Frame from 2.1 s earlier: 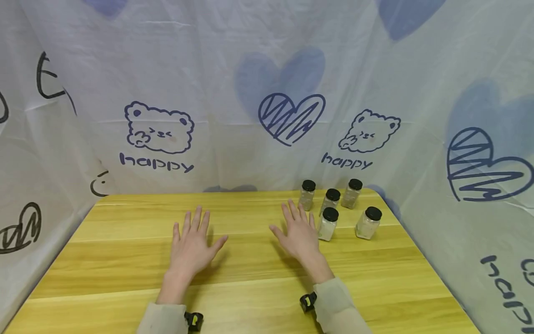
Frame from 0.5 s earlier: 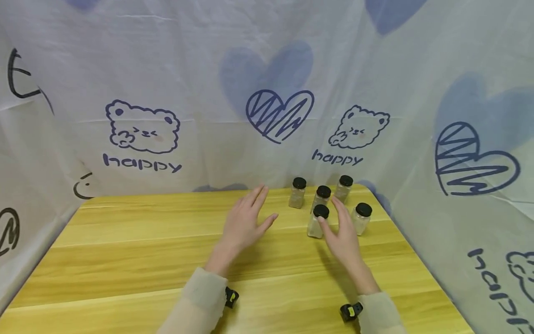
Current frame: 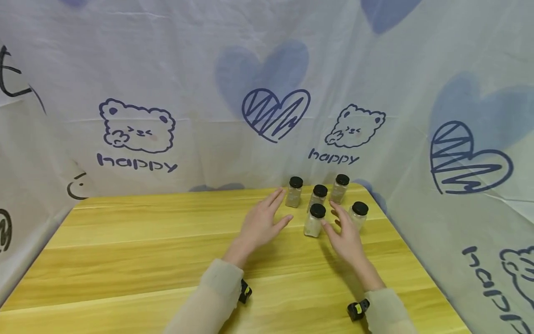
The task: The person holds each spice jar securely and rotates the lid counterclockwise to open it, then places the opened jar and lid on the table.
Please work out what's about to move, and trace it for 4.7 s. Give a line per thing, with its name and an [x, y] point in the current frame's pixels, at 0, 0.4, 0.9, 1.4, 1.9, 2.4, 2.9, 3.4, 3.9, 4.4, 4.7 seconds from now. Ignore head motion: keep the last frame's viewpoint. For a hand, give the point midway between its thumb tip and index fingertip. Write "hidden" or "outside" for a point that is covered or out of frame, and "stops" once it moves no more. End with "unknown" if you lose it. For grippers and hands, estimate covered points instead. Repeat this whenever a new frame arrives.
glass spice jar with white powder: [314, 224] [314, 224] [313, 223] [303, 226] [279, 229] [245, 234] [212, 240] [187, 248] [176, 248] stops
black jar lid: [318, 211] [318, 211] [317, 210] [306, 213] [281, 216] [245, 220] [212, 226] [186, 233] [174, 232] stops
left hand: [286, 200] [294, 204] [302, 210] [299, 214] [276, 217] [243, 223] [211, 229] [187, 236] [176, 236] stops
right hand: [321, 208] [318, 210] [313, 209] [303, 212] [279, 215] [245, 219] [213, 226] [188, 233] [177, 231] stops

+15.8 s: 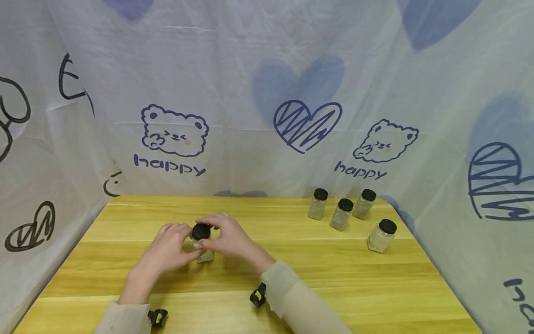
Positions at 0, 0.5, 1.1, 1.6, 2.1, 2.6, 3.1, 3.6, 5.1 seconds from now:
black jar lid: [201, 231] [204, 228] [215, 238] [213, 258] [206, 294] [206, 295] [205, 292] [203, 294] hidden
left hand: [203, 240] [203, 242] [204, 241] [203, 241] [203, 240] [204, 240] [204, 240] [203, 240] [255, 206]
right hand: [199, 229] [202, 225] [213, 235] [212, 255] [209, 289] [206, 287] [208, 286] [208, 288] [304, 205]

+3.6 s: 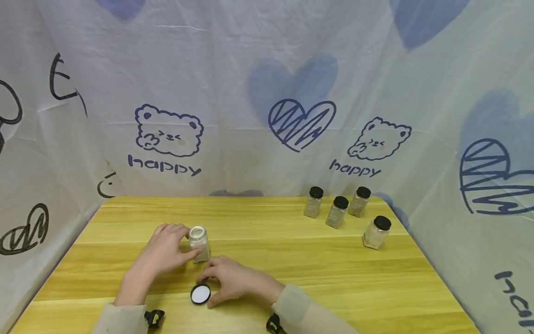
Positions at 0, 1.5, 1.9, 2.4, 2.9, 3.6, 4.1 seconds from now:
glass spice jar with gray-brown spice: [314, 205] [314, 205] [314, 205] [314, 205] [313, 205] [310, 210] [299, 220]
black jar lid: [316, 192] [316, 192] [316, 192] [316, 192] [316, 192] [312, 197] [300, 207]
left hand: [199, 240] [251, 205] [277, 199] [296, 195] [303, 199] [305, 202] [293, 213]
right hand: [205, 287] [299, 204] [319, 189] [321, 184] [314, 190] [311, 196] [299, 205]

